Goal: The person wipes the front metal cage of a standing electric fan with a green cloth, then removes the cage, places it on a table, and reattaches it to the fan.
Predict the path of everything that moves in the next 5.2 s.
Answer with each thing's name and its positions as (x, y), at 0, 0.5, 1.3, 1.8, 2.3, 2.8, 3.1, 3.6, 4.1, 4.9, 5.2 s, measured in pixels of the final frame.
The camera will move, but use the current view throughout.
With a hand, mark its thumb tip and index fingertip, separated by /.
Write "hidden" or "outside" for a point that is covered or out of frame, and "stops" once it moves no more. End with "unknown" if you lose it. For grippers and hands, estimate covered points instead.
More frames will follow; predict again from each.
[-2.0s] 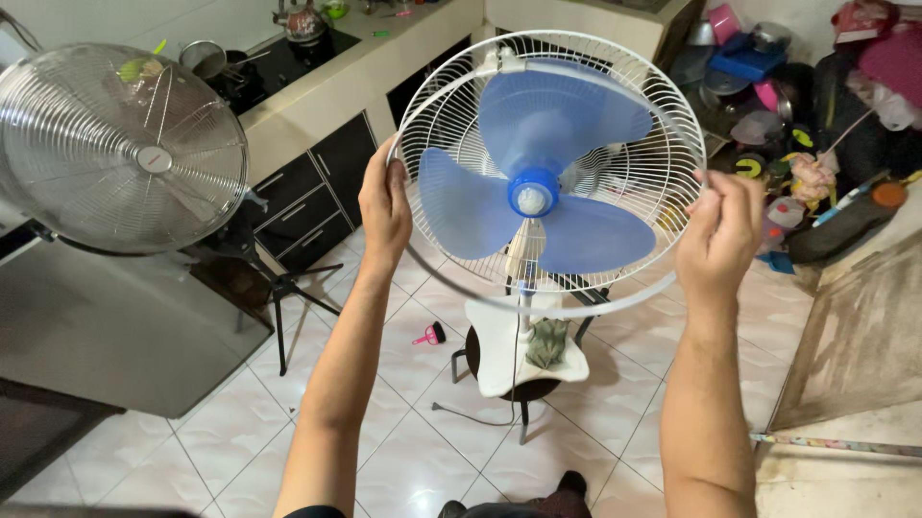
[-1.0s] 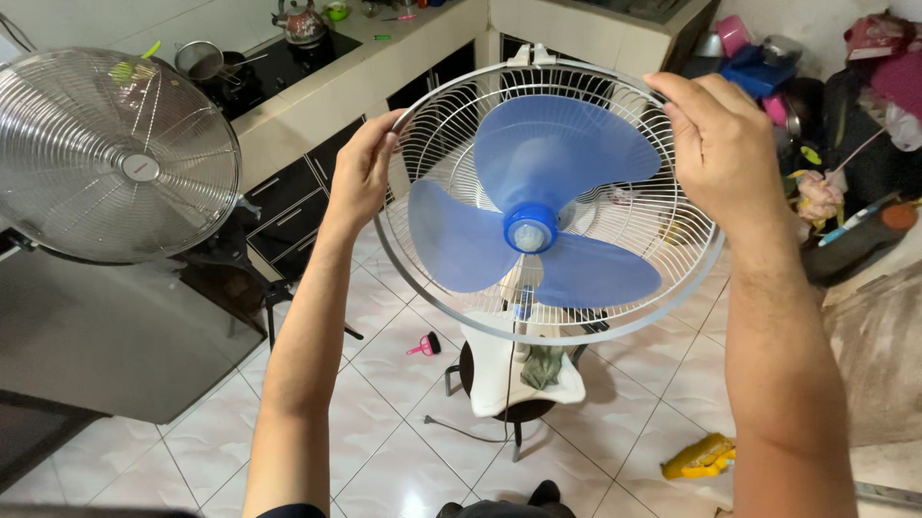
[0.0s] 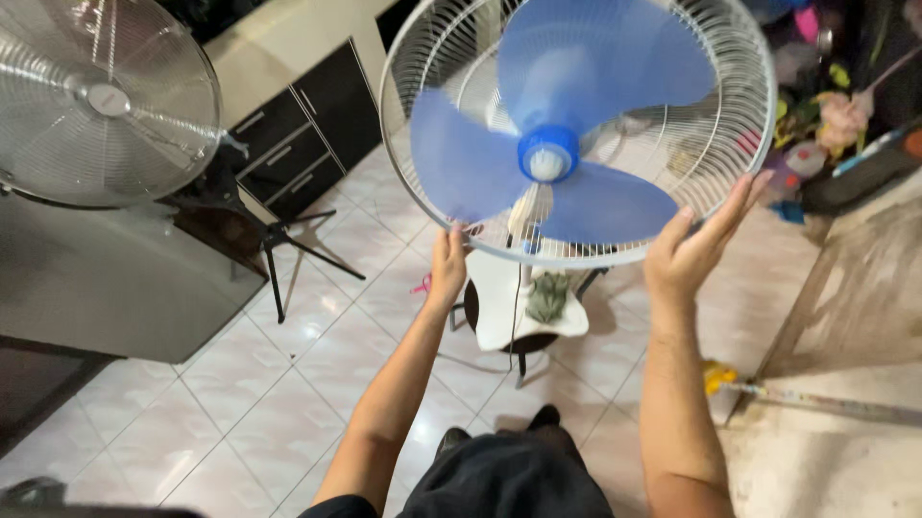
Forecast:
grey plastic fan cage rim ring: (578, 104) (588, 98) (582, 103) (570, 114) (570, 129) (578, 97) (594, 73) (568, 120) (565, 126) (576, 124) (580, 109)
left hand: (457, 226)/(462, 214) (550, 431)/(591, 441) (470, 234)/(464, 214) (399, 166)/(393, 144) (405, 139)/(393, 113) (382, 66)/(366, 21) (379, 73)/(373, 34) (385, 81)/(385, 48) (389, 78)/(390, 41) (391, 132)/(381, 98) (428, 206)/(427, 186)
right hand: (689, 208)/(751, 175) (670, 227)/(719, 200) (637, 230)/(639, 216) (704, 225)/(733, 185) (725, 204)/(743, 165) (725, 209)/(760, 171) (796, 53)/(828, 3) (759, 19)/outside (761, 28)/outside (770, 95)/(774, 50) (757, 169)/(774, 137)

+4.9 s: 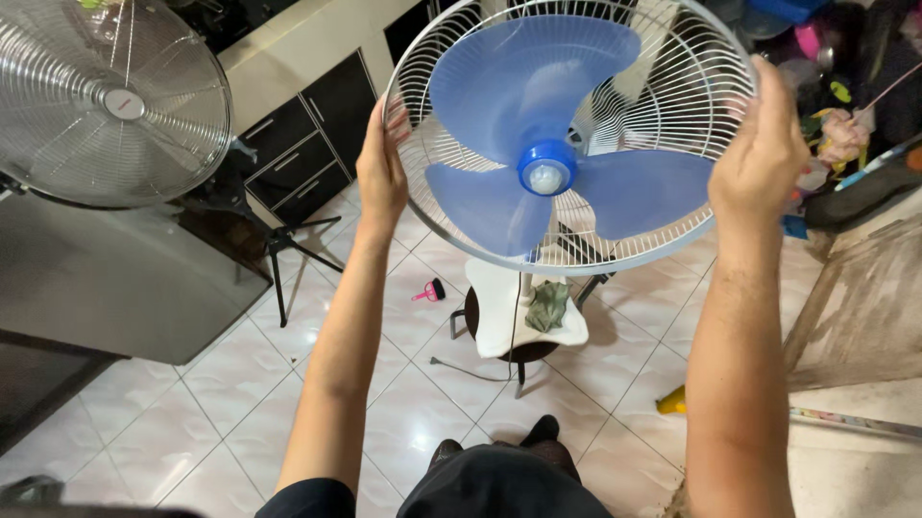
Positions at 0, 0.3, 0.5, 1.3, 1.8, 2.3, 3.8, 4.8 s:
grey plastic fan cage rim ring: (572, 127) (579, 113) (583, 110) (585, 113) (569, 116) (575, 112) (572, 117) (569, 104)
left hand: (394, 130)/(385, 96) (428, 205)/(427, 185) (462, 225)/(462, 212) (484, 236)/(483, 231) (481, 236)/(480, 230) (477, 231)/(478, 224) (392, 148)/(394, 128) outside
right hand: (759, 103)/(762, 59) (749, 176)/(766, 146) (700, 218)/(724, 198) (667, 228)/(678, 211) (594, 243)/(594, 237) (601, 238)/(601, 231) (718, 187)/(712, 195) outside

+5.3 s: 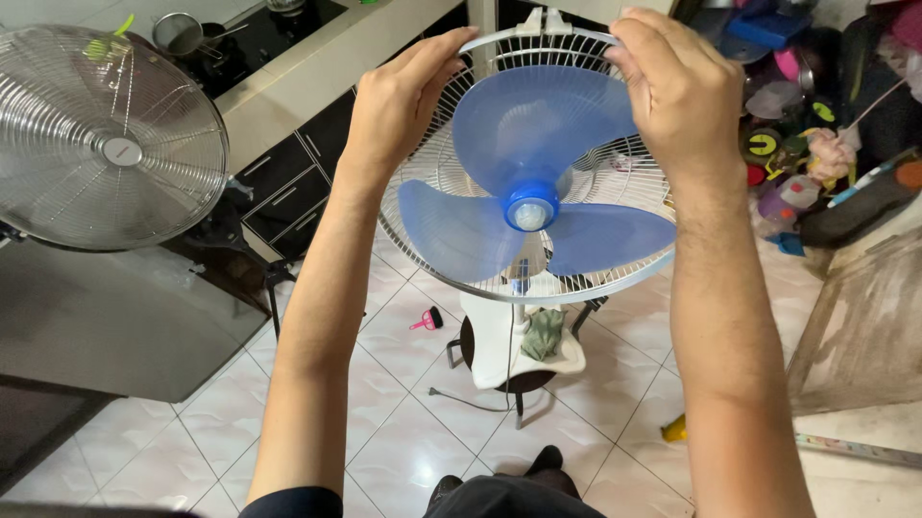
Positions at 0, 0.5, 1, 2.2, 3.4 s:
grey plastic fan cage rim ring: (536, 165) (572, 148) (573, 160) (558, 144) (558, 145)
right hand: (615, 53)/(626, 28) (742, 138)/(763, 105) (735, 156)/(757, 130) (651, 251)/(683, 228) (653, 250)/(684, 225)

